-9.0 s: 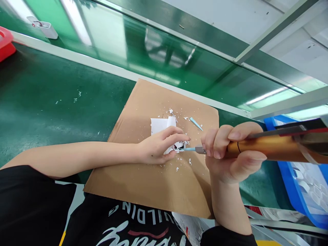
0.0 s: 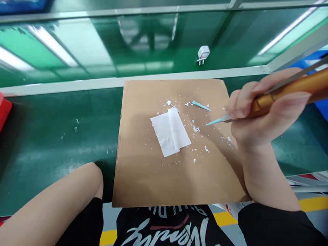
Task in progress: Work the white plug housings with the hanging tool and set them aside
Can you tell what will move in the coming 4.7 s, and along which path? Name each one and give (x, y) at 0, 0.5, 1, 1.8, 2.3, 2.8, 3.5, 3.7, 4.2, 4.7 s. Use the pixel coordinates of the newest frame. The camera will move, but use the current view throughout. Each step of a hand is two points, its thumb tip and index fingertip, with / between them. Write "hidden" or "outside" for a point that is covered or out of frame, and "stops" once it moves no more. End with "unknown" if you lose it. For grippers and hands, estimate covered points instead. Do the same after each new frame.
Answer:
orange hanging dispenser tool with blue tip: (287, 94) outside outside hidden outside (314, 117) hidden hidden (318, 117) (311, 113)
white plug housing: (203, 53) (203, 53) (197, 51) (186, 124) (185, 127) (192, 138) (193, 141) (193, 141) (191, 141) (191, 143)
right hand: (297, 90)/(263, 87) (276, 95)/(245, 94) (277, 89)/(243, 94) (269, 132)/(237, 129) (284, 121)/(247, 115) (288, 127)/(246, 121) (285, 130)/(251, 122) (288, 130)/(253, 122) (283, 129)/(246, 120) (282, 122)/(251, 117)

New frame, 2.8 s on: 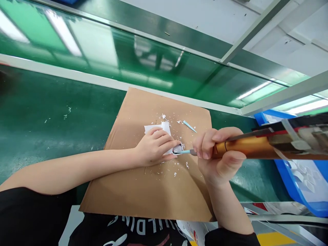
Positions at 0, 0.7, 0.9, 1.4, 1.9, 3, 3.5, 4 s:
orange hanging dispenser tool with blue tip: (249, 146) (250, 148) (250, 148) (250, 146) (248, 143) (258, 142) (258, 113) (252, 114)
white plug housing: (177, 148) (178, 150) (178, 150) (176, 150) (177, 151) (177, 150) (169, 129) hidden
left hand: (177, 154)/(180, 144) (178, 154)/(178, 144) (178, 154)/(179, 143) (174, 152)/(180, 144) (175, 152)/(180, 146) (171, 149)/(176, 144) (164, 131)/(164, 123) unknown
right hand: (236, 149)/(216, 142) (234, 150)/(219, 143) (236, 150)/(220, 143) (234, 150)/(216, 141) (234, 146)/(220, 140) (235, 144)/(216, 137) (227, 124)/(212, 118) (229, 127)/(207, 123)

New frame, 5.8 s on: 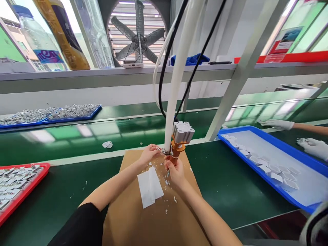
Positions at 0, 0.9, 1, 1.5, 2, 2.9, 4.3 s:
orange hanging dispenser tool with blue tip: (176, 150) (161, 156) (160, 155) (156, 161) (156, 161) (155, 161) (158, 161)
white plug housing: (159, 150) (130, 178) (128, 177) stops
left hand: (162, 148)/(162, 149) (147, 187)/(147, 180) (147, 187)/(147, 178) (148, 186)/(144, 179) stops
right hand: (167, 159)/(166, 160) (144, 167)/(143, 168) (144, 166)/(144, 166) (144, 169)/(144, 169) (144, 169)/(144, 168) (144, 169)/(144, 168) (146, 168)/(147, 166)

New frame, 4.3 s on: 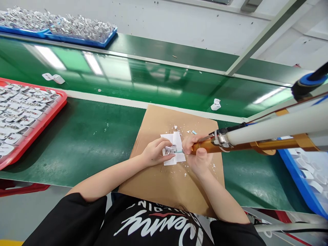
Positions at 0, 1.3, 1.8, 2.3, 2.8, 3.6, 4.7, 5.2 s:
orange hanging dispenser tool with blue tip: (220, 143) (238, 132) (236, 132) (238, 132) (242, 131) (234, 152) (234, 153) (233, 155)
white plug housing: (170, 150) (217, 104) stops
white plug housing: (216, 105) (216, 105) (208, 107) (200, 110) (191, 106) (186, 153) (188, 157) (186, 158)
left hand: (175, 155)/(173, 147) (181, 100)/(180, 95) unknown
right hand: (200, 147)/(194, 142) (223, 140)/(212, 137) (220, 140)/(213, 138) (220, 141)/(211, 137) (222, 140)/(214, 136) (212, 159)/(202, 152) stops

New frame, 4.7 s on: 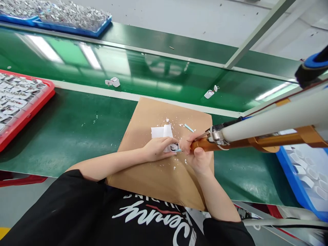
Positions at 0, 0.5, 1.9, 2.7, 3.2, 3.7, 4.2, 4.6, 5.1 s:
orange hanging dispenser tool with blue tip: (218, 141) (217, 143) (220, 141) (220, 141) (221, 142) (219, 139) (226, 132) (228, 129) (225, 134)
white plug housing: (174, 147) (170, 147) (170, 148) (171, 148) (172, 148) (172, 147) (172, 89) (165, 88) (165, 88)
white plug housing: (210, 94) (210, 94) (210, 94) (210, 94) (210, 94) (210, 94) (210, 94) (145, 75) (160, 108)
left hand: (175, 153)/(177, 144) (176, 155)/(172, 147) (174, 153)/(178, 142) (174, 153)/(177, 143) (174, 154)/(177, 143) (171, 150)/(175, 141) (166, 93)/(165, 87) (142, 81)/(139, 70) (151, 109)/(147, 104)
right hand: (197, 148)/(189, 141) (195, 148)/(188, 142) (198, 148)/(191, 141) (200, 147)/(193, 140) (199, 147)/(192, 149) (202, 145)/(193, 139) (204, 141)/(195, 134) (204, 140)/(193, 136) (203, 142)/(193, 137)

